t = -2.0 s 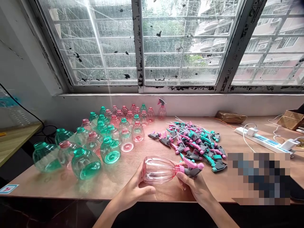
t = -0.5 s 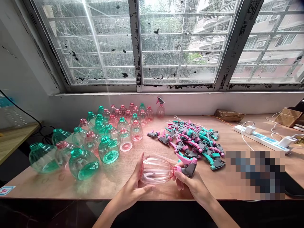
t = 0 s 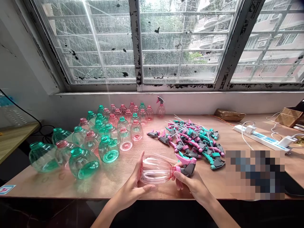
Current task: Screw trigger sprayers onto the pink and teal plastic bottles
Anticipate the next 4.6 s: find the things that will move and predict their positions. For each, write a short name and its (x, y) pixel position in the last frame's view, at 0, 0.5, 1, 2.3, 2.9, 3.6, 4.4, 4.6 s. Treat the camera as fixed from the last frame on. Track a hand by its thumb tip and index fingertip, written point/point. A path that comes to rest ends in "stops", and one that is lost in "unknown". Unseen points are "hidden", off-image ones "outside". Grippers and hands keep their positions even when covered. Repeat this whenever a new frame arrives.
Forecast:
right hand: (174, 172)/(175, 176) (174, 172)/(175, 176) (175, 171)/(176, 174) (174, 171)/(175, 175) (174, 170)/(175, 174) (175, 171)/(173, 170) (175, 170)/(176, 174) (175, 172)/(175, 176)

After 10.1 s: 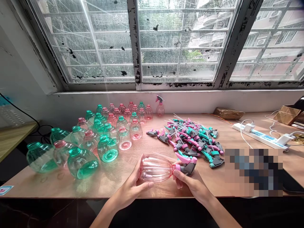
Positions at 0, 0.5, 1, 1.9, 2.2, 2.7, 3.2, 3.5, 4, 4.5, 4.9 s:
right hand: (174, 170)/(174, 172) (173, 170)/(174, 174) (173, 170)/(175, 175) (173, 171)/(173, 176) (174, 169)/(175, 177) (175, 171)/(174, 179) (174, 169)/(173, 170) stops

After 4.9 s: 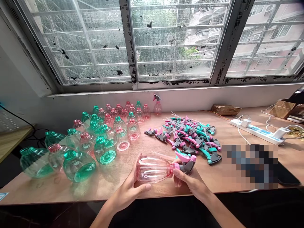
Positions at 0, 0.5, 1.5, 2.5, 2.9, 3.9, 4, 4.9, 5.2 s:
right hand: (173, 169)/(173, 169) (174, 170)/(173, 170) (174, 168)/(173, 170) (172, 172)/(171, 170) (171, 173)/(170, 170) (171, 171)/(168, 164) (171, 172)/(168, 163) (171, 172)/(171, 174) (170, 172)/(170, 175)

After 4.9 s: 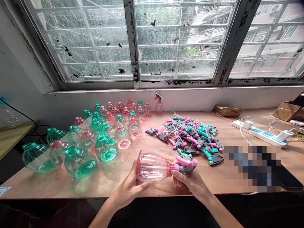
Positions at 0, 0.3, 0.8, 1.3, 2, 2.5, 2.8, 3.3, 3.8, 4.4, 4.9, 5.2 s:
clear pink plastic bottle: (154, 167) (153, 167) (153, 166) (157, 161) (156, 165) stops
left hand: (152, 180)/(139, 149) (151, 180)/(141, 151) (152, 181)/(141, 150) (155, 176)/(143, 147) (154, 179)/(143, 148) (152, 174)/(145, 149) (151, 175)/(143, 149) (151, 176)/(141, 149) stops

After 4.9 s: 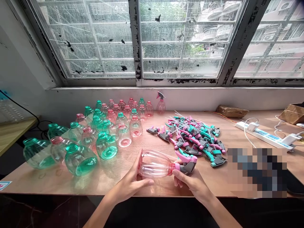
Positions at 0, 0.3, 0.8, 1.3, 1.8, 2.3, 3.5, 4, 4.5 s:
clear pink plastic bottle: (155, 164) (155, 164) (155, 164) (155, 164) (154, 165) (153, 164) (152, 169) (155, 166) (154, 169)
pink and grey trigger sprayer: (186, 165) (186, 166) (186, 166) (186, 167) (186, 167) (185, 167) hidden hidden (185, 172)
left hand: (152, 178)/(141, 148) (151, 177)/(141, 148) (151, 178)/(142, 148) (152, 179)/(142, 148) (151, 178)/(141, 148) (151, 177)/(141, 149) (146, 167)/(144, 153) (146, 163)/(143, 148) (145, 167)/(141, 151)

